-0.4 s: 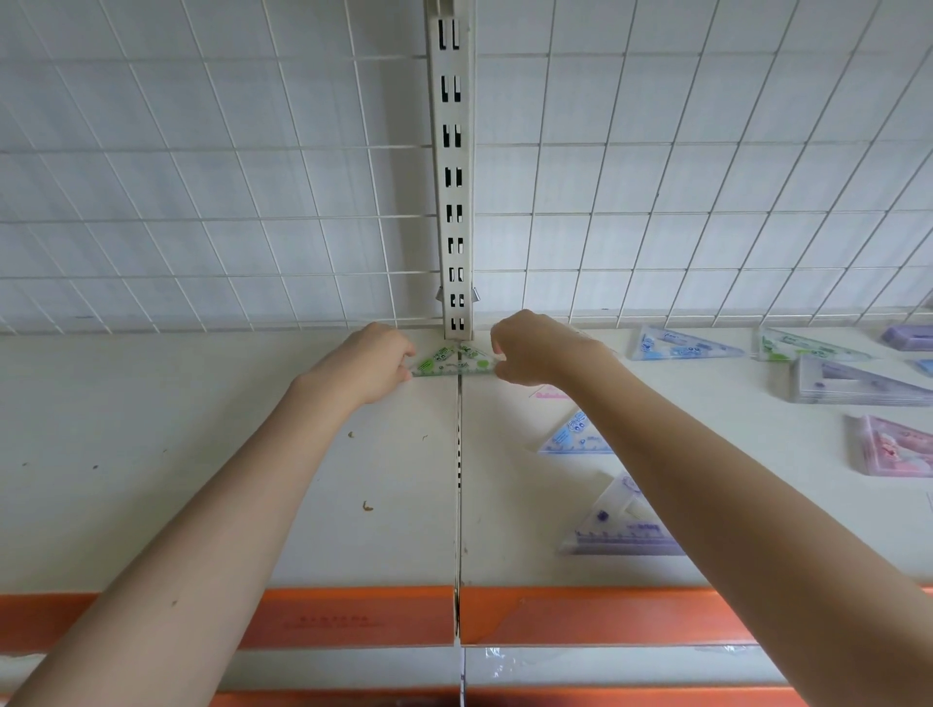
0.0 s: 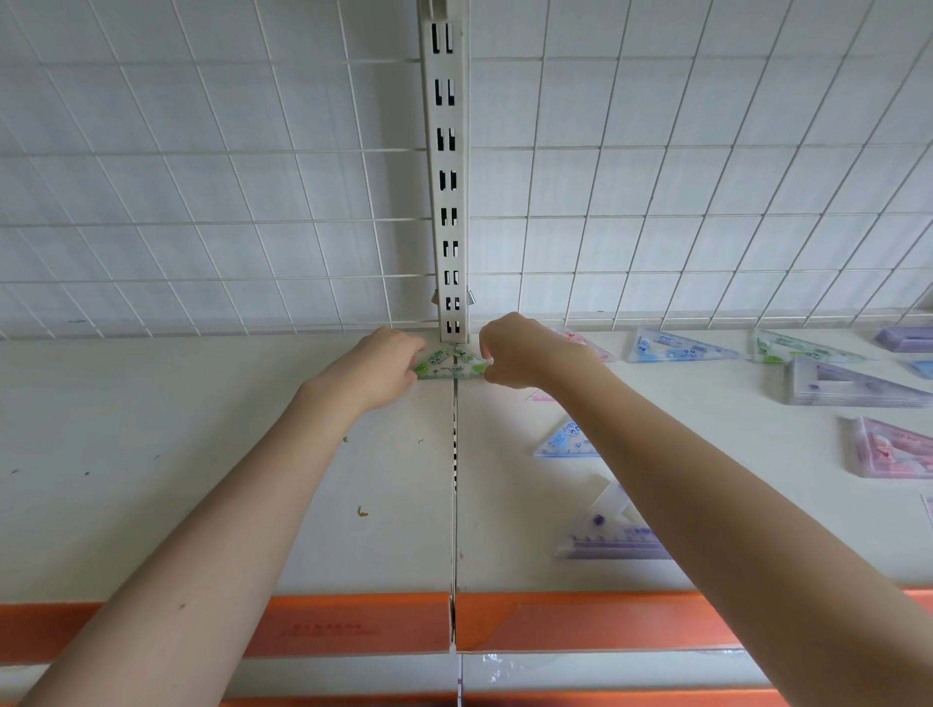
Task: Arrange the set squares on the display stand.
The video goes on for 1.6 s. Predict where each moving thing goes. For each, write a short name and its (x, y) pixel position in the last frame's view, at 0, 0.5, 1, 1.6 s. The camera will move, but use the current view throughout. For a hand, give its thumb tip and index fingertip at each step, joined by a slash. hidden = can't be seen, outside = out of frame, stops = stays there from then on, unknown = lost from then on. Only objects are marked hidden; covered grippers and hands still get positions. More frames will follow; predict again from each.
pink patterned set square: (579, 346) (579, 346) (585, 337) (597, 338)
left hand: (402, 370)/(408, 360) (446, 340)/(446, 331) (518, 355)/(520, 331) (512, 347)/(522, 337)
right hand: (501, 360)/(493, 353) (555, 316)/(548, 316) (601, 356)/(596, 338) (617, 347)/(604, 341)

